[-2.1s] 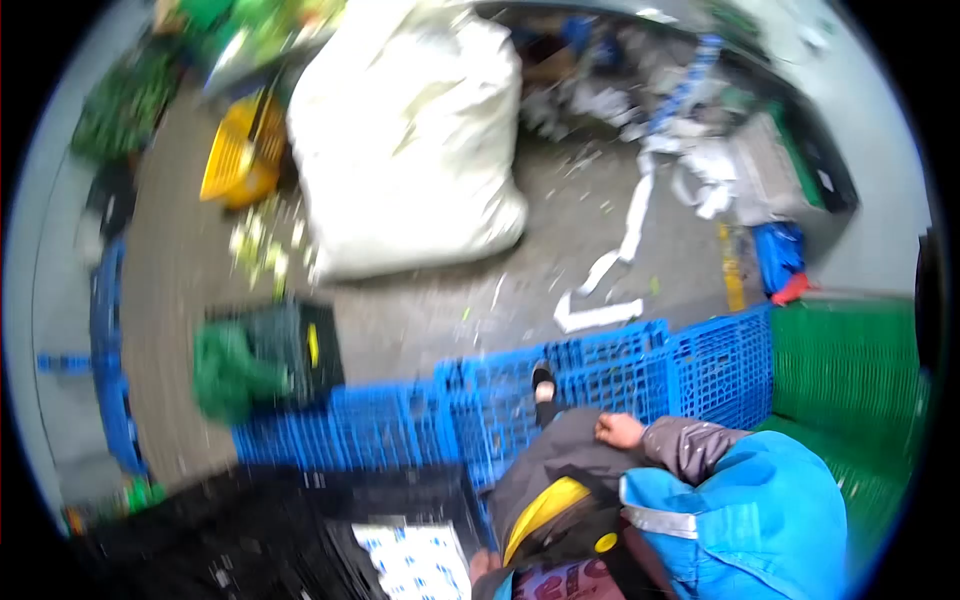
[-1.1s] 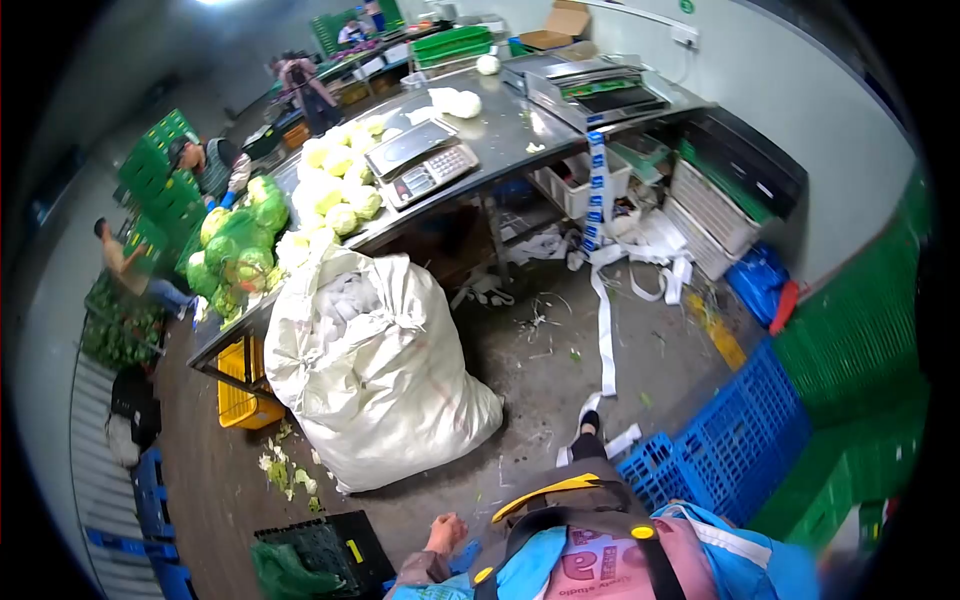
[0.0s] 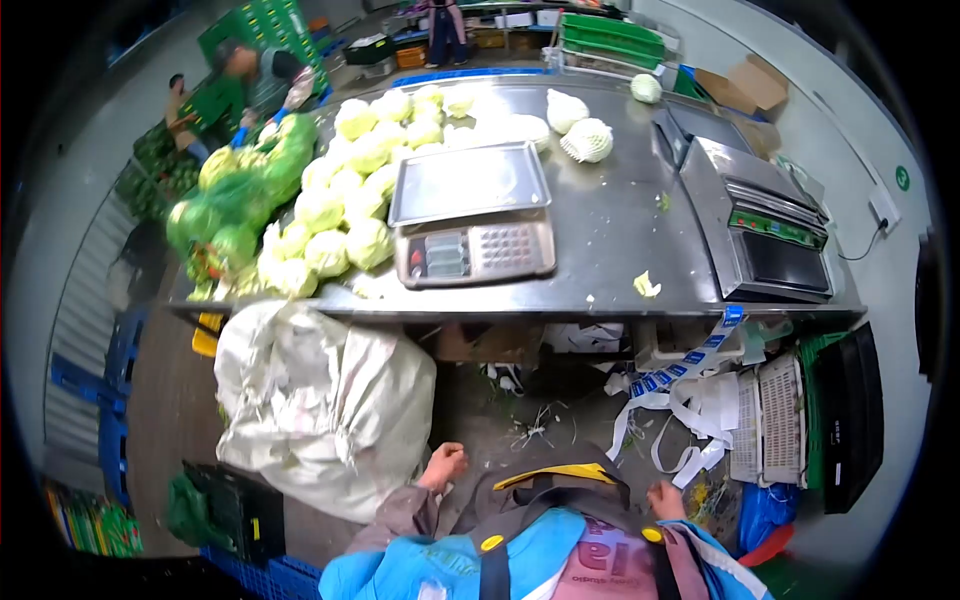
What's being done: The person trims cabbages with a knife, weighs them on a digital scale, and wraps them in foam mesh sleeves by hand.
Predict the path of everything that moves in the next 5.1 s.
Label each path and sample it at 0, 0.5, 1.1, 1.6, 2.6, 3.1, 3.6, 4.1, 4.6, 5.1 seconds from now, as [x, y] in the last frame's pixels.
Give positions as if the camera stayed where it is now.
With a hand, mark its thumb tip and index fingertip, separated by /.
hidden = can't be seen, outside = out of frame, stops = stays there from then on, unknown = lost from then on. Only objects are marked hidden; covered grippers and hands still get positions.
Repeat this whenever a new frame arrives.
cabbage in foam mesh: [523, 133] [523, 133] [523, 133] [552, 123] [643, 214] [628, 256] stops
cabbage in foam mesh: [566, 111] [566, 111] [566, 111] [573, 125] [654, 211] [603, 232] stops
cabbage in foam mesh: [588, 141] [588, 141] [588, 141] [595, 145] [687, 229] [680, 237] stops
large white woven sack: [322, 405] [322, 405] [322, 405] [322, 405] [322, 405] [322, 405] [322, 405] [301, 430] [335, 424] [316, 397]
white foam mesh sleeve: hidden hidden hidden hidden hidden hidden hidden [313, 425] [360, 438] [323, 423]
left hand: [462, 450]/[461, 444] [516, 315]/[516, 315] [512, 112]/[485, 119] [552, 120]/[533, 121] [633, 202]/[617, 220] [585, 236]/[580, 228] [307, 374]/[304, 374] [342, 438]/[316, 452] [360, 452]/[336, 458] [368, 432]/[350, 431]
right hand: [648, 490]/[651, 488] [659, 261]/[655, 260] [591, 92]/[592, 97] [578, 103]/[571, 111] [647, 176]/[648, 189] [621, 160]/[620, 162] [423, 244]/[419, 249] [293, 388]/[294, 377] [333, 393]/[336, 395] [242, 290]/[249, 298]

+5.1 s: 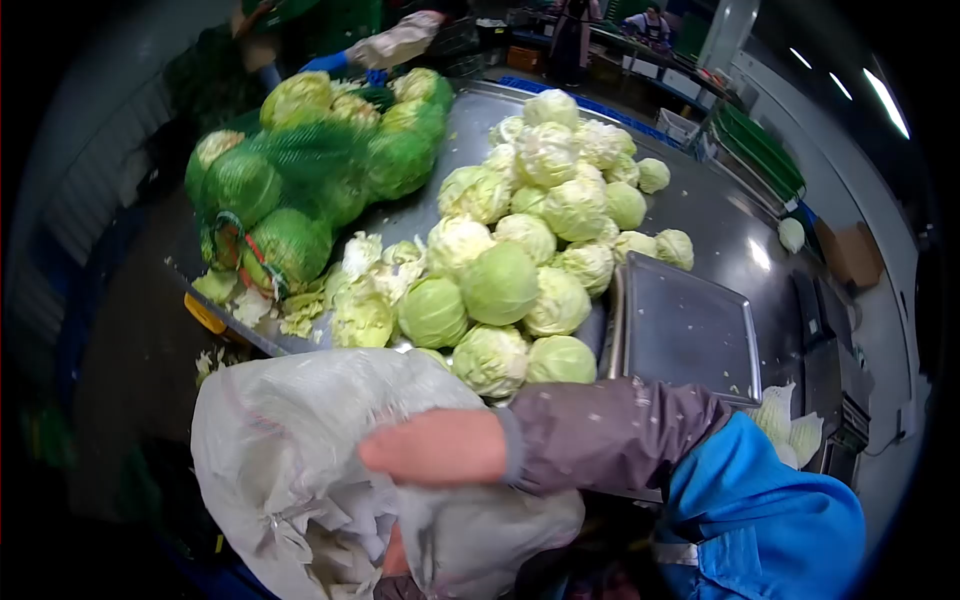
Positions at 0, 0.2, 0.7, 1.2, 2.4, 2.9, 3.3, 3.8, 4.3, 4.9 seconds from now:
large white woven sack: [353, 465] [378, 479] [379, 512] stops
white foam mesh sleeve: [365, 510] [361, 499] [373, 516] [390, 523] [532, 387] [487, 396] [503, 391] [504, 380] [526, 357] [558, 303]
pale green cabbage: [574, 208] [574, 208] [574, 208] [574, 208] [607, 197] [512, 215] [504, 210] stops
whitish cabbage: [546, 154] [546, 154] [546, 154] [546, 154] [546, 154] [546, 154] [540, 156] [575, 163] [669, 295] [679, 462]
left hand: [428, 539]/[397, 525] [415, 526]/[384, 512] [407, 532]/[380, 523] [356, 525]/[335, 520] [573, 410]/[557, 385] [532, 414]/[512, 389] [538, 397]/[515, 384] [541, 389]/[518, 379] [566, 383]/[528, 356] [688, 391]/[685, 408]
right hand: [373, 451]/[375, 452] [439, 458]/[426, 454] [737, 441]/[729, 432] [784, 343]/[776, 342] [638, 172]/[614, 188] [516, 201]/[516, 179] [533, 156]/[564, 119] [599, 146]/[607, 138] [730, 287]/[710, 253] [774, 447]/[742, 421]

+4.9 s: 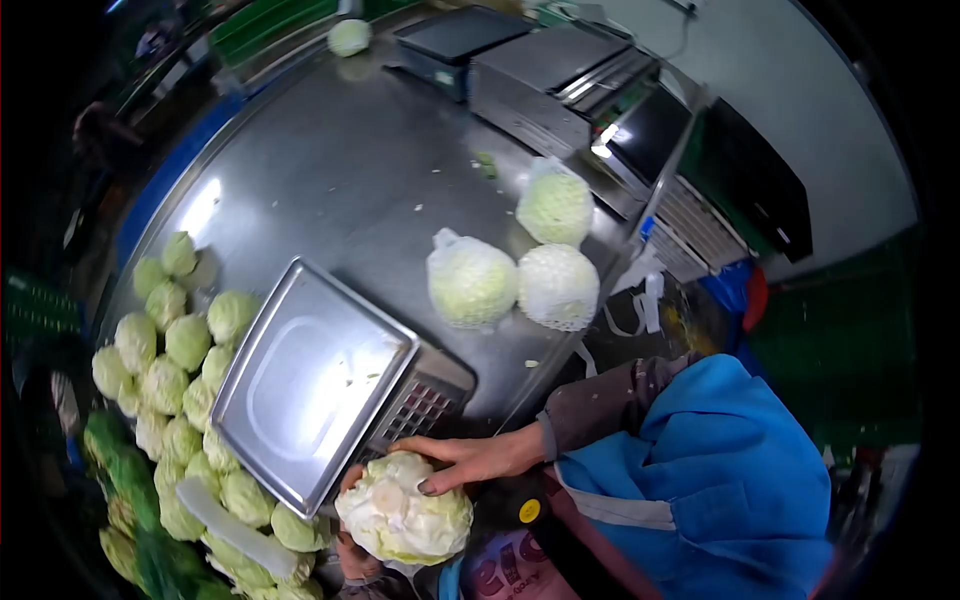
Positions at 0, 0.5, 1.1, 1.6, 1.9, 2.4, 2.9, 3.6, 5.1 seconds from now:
whitish cabbage: [405, 508] [451, 496] outside outside outside outside outside outside outside
knife with wooden handle: [348, 554] [348, 554] [344, 555] [394, 576] [448, 578] [454, 566] [444, 562] [432, 564] [369, 539]
left hand: [325, 495]/[360, 459] [377, 511]/[407, 473] outside outside outside outside/[400, 595] outside/[392, 591] outside/[402, 585] outside/[395, 584]
right hand: [424, 489]/[391, 445] [449, 441]/[438, 437] [356, 575]/[336, 558] [390, 598]/[368, 595] [410, 580]/[395, 587] [403, 561]/[394, 571] [372, 567]/[366, 574] [357, 584]/[354, 591] [336, 567]/[330, 573]

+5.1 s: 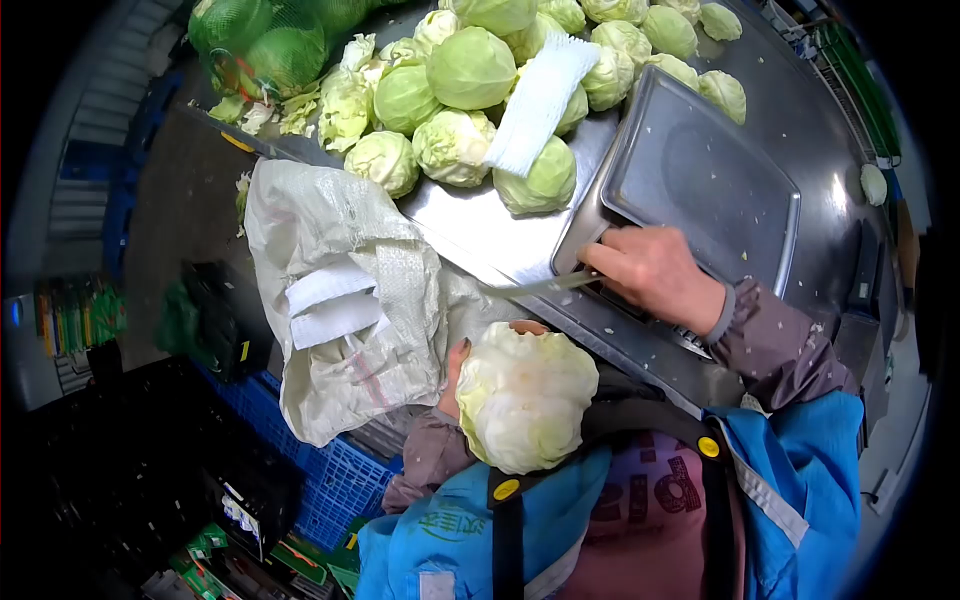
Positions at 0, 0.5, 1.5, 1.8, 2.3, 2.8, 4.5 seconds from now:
white foam mesh sleeve: [542, 103] [542, 103] [542, 103] [542, 103] [570, 61] [712, 342] [683, 389]
whitish cabbage: [525, 396] [521, 392] [644, 274] [746, 225] [761, 205] stops
knife with wooden handle: [567, 280] [574, 355] [491, 248] stops
left hand: [450, 337]/[518, 326] [442, 332]/[524, 328] [579, 244]/[607, 236] [737, 217]/[704, 217] [570, 86]/[566, 55] [752, 319]/[750, 296] [700, 303]/[708, 304]
right hand: [605, 270]/[596, 262] [593, 302]/[582, 293] [689, 304]/[695, 213] [802, 208]/[766, 202] [807, 246]/[784, 237] [794, 309]/[803, 284] [739, 390]/[732, 354]

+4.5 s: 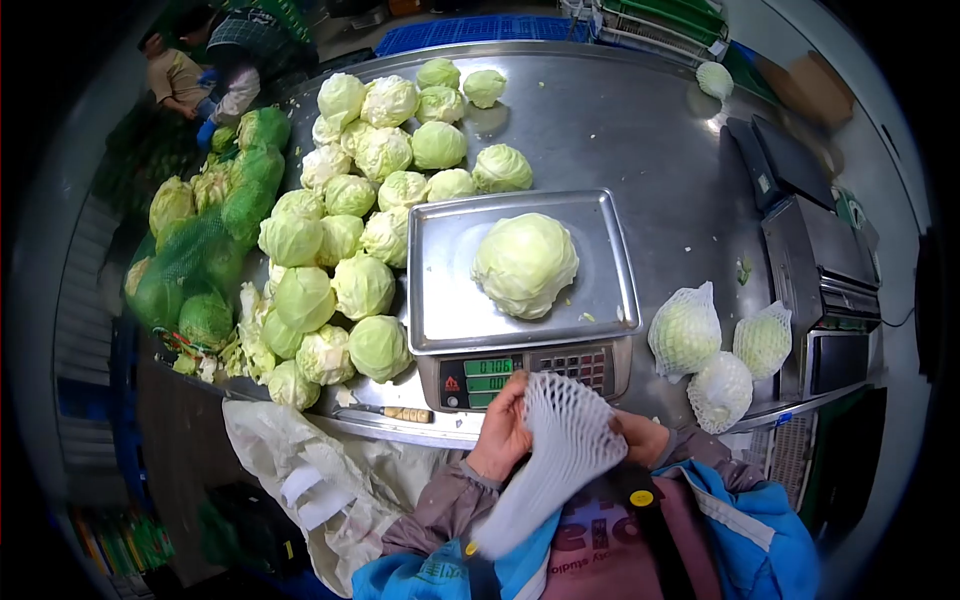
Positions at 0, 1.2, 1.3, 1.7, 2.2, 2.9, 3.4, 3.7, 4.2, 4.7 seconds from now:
cabbage in foam mesh: [762, 340] [762, 340] [762, 340] [762, 340] [762, 340] [762, 340] [776, 346] [775, 346] [790, 333] [795, 333]
white foam mesh sleeve: [555, 450] [526, 334] [532, 353] [554, 395] [702, 297] [717, 304] stops
whitish cabbage: [525, 265] [523, 341] [531, 366] [547, 404] [719, 301] stops
left hand: [522, 379]/[528, 375] [472, 292]/[497, 286] [483, 315]/[518, 310] [524, 354]/[565, 350] [690, 276]/[708, 263] [736, 288]/[737, 290] [762, 363]/[761, 361] [758, 357]/[751, 357] stops
right hand: [589, 430]/[572, 402] [590, 256]/[569, 250] [600, 276]/[560, 277] [634, 333]/[626, 312] [783, 275]/[746, 258] [765, 281]/[758, 292] [778, 341]/[781, 324] [776, 342]/[781, 324] [780, 356]/[784, 346] [775, 364]/[778, 360]

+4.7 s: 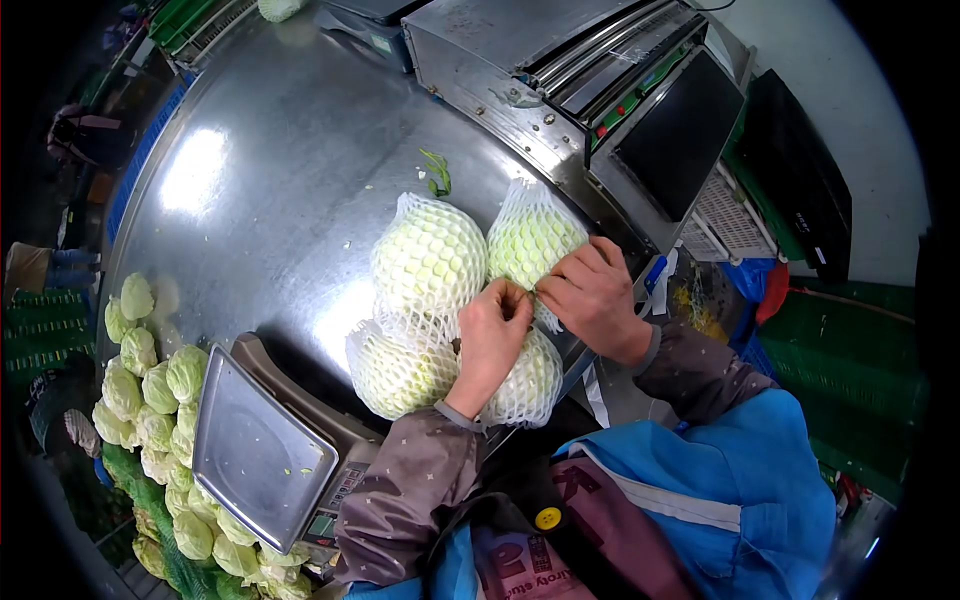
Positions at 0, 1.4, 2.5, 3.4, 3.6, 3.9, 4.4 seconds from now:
cabbage in foam mesh: [535, 244] [509, 258] stops
white foam mesh sleeve: outside outside outside [264, 543] [266, 546] [270, 555] [286, 582]
whitish cabbage: [122, 390] [122, 390] [122, 390] [125, 394] [124, 396] [114, 412] [213, 486]
left hand: [522, 296]/[515, 300] outside outside [267, 547]/[266, 531] [265, 548]/[270, 536] [268, 557]/[271, 540] [283, 573]/[279, 557]
right hand: [552, 292]/[553, 284] [380, 555]/[382, 548] [244, 586]/[219, 574] [112, 390]/[118, 354] [113, 387]/[119, 357] [102, 392]/[113, 380] [190, 450]/[201, 443]

